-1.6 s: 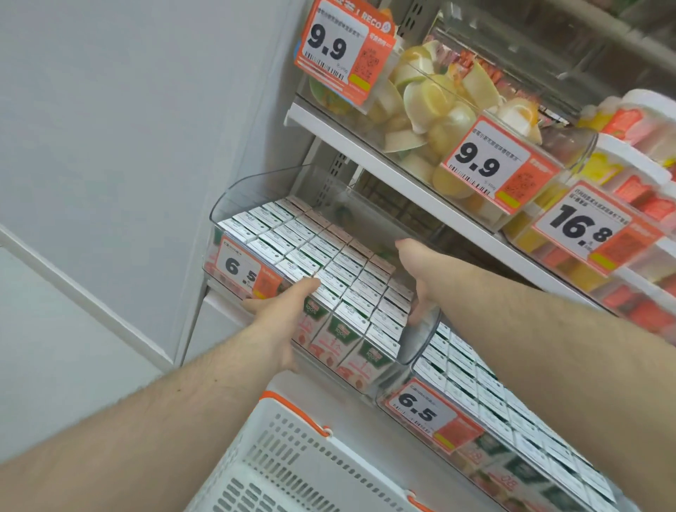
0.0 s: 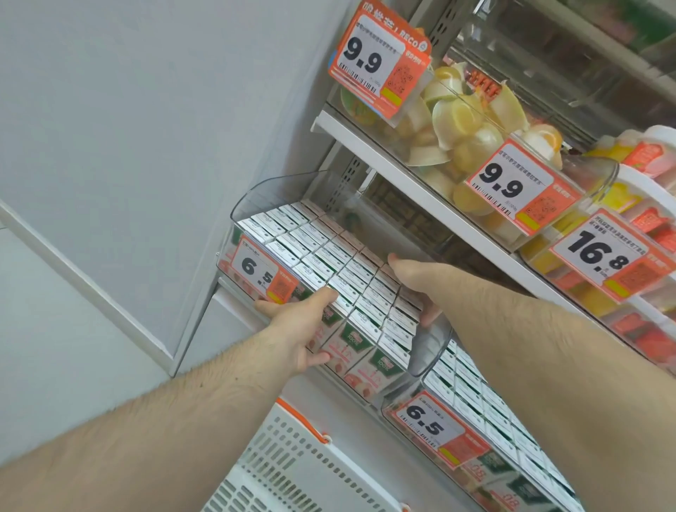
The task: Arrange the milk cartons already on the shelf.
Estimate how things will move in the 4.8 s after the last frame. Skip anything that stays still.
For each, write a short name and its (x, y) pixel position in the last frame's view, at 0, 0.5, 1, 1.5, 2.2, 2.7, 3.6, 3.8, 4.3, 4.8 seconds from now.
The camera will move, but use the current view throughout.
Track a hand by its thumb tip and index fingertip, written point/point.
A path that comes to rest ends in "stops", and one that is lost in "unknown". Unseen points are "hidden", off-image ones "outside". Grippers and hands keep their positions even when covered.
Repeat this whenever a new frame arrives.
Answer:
clear bin of pink and green milk cartons: (338, 287) (335, 284) (335, 282) (334, 281) (336, 283) (343, 283) (351, 270) (350, 270) (352, 274) (361, 283)
orange 6.5 price tag: (263, 274) (263, 274) (263, 274) (263, 274) (263, 274) (257, 270) (276, 257) (275, 256) (266, 259) (266, 251)
left hand: (335, 297)/(281, 299) (333, 291)/(271, 297) (334, 292)/(273, 299) (332, 295)/(279, 299) (339, 299)/(273, 303) (311, 267)/(269, 291) (325, 265)/(302, 264) (325, 251)/(293, 265) (313, 263)/(292, 270) (317, 239)/(302, 257)
right hand: (385, 254)/(401, 282) (388, 251)/(384, 297) (385, 243)/(399, 263) (394, 262)/(409, 292) (390, 270)/(400, 296) (362, 337)/(376, 332) (357, 302)/(366, 307) (363, 305)/(366, 306) (360, 319)/(362, 319) (291, 277)/(304, 257)

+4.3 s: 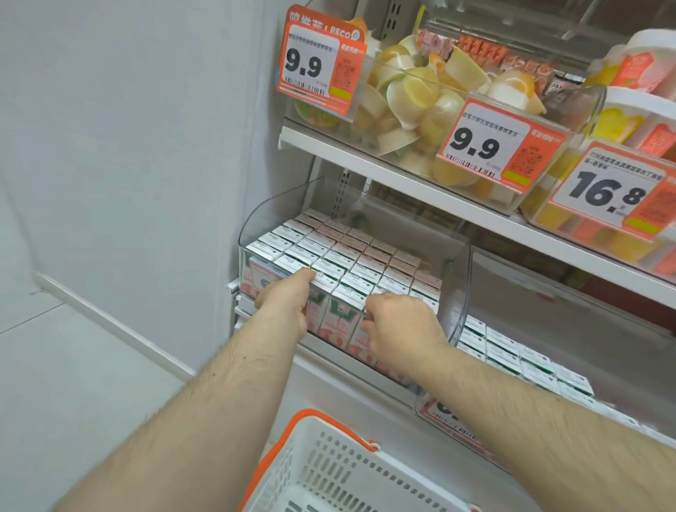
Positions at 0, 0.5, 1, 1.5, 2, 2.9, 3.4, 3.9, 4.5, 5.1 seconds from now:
clear bin of orange and green milk cartons: (555, 385) (555, 385) (555, 385) (555, 385) (555, 385) (555, 385) (528, 394) (525, 396) (522, 395) (529, 398)
orange 6.5 price tag: (270, 281) (260, 274) (288, 279) (275, 281) (276, 287) stops
left hand: (315, 274)/(300, 285) (307, 250)/(302, 271) (282, 245)/(269, 272) (288, 265)/(275, 264) (302, 270)/(254, 290) (393, 350)/(394, 291) (479, 412)/(472, 333) (464, 418)/(455, 371) (445, 419)/(438, 372) (466, 411)/(450, 361)
right hand: (369, 320)/(372, 320) (284, 294)/(293, 272) (307, 269)/(302, 267) (304, 310)/(299, 300) (301, 305)/(309, 269) (378, 296)/(407, 300) (510, 334)/(502, 322) (491, 328)/(489, 334) (580, 331)/(569, 344) (653, 383)/(658, 409)

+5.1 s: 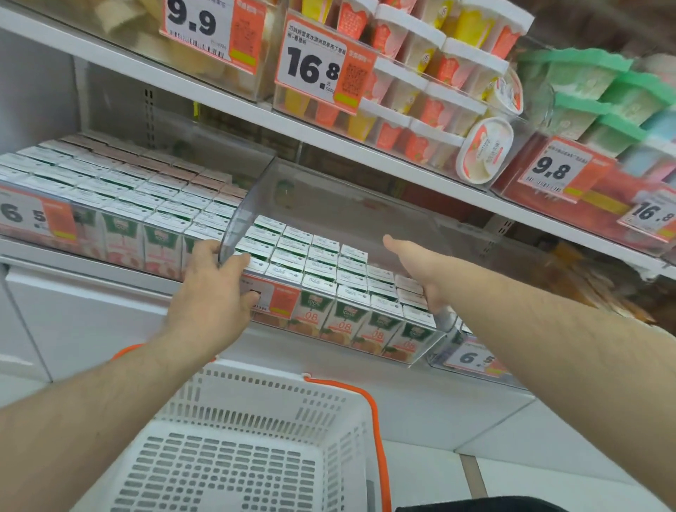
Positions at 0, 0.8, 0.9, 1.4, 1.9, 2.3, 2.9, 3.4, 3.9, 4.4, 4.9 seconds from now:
clear bin of orange and green milk cartons: (336, 280) (330, 281) (337, 280) (331, 279) (338, 276) (341, 273) (342, 256) (342, 261) (332, 261) (330, 263) (339, 265)
clear bin of blue and green milk cartons: (491, 354) (491, 354) (491, 354) (491, 354) (491, 354) (491, 354) (491, 354) (491, 354) (491, 354) outside (551, 336)
left hand: (255, 292)/(240, 254) (253, 293)/(237, 255) (254, 293)/(239, 255) (254, 289)/(241, 250) (279, 310)/(279, 280) (286, 284)/(286, 270) (297, 255)/(297, 243) (291, 270)/(291, 261) (281, 281)/(279, 267) (394, 307)/(385, 274) (472, 345)/(460, 313)
right hand: (389, 236)/(405, 259) (392, 241)/(404, 267) (389, 238)/(407, 266) (328, 216)/(336, 232) (373, 330)/(388, 323) (383, 315)/(392, 318) (384, 272)/(390, 279) (379, 289)/(388, 294) (374, 302)/(385, 304) (491, 284)/(473, 284) (437, 269)/(435, 286)

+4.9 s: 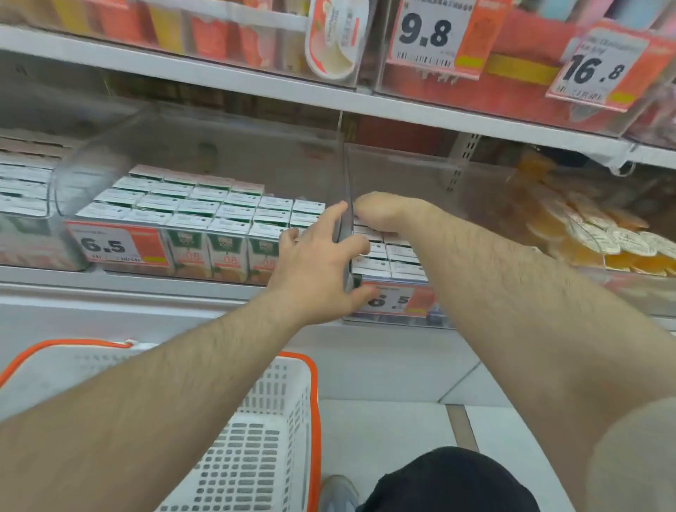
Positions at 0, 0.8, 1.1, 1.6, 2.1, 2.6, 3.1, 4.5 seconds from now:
clear bin of blue and green milk cartons: (417, 259) (444, 262) (442, 257) (443, 257) (446, 254) (442, 255) (444, 242) (441, 237)
left hand: (376, 289)/(364, 253) (374, 289)/(356, 273) (377, 288)/(356, 273) (372, 284)/(348, 269) (367, 279)/(349, 268) (372, 276)/(347, 259) (374, 253)/(350, 242) (338, 271)/(354, 240)
right hand: (355, 209)/(357, 229) (404, 213)/(422, 228) (458, 219)/(484, 230) (480, 227)/(518, 237) (472, 284)/(481, 277) (487, 289)/(499, 287) (485, 261)/(494, 259) (409, 287)/(408, 246)

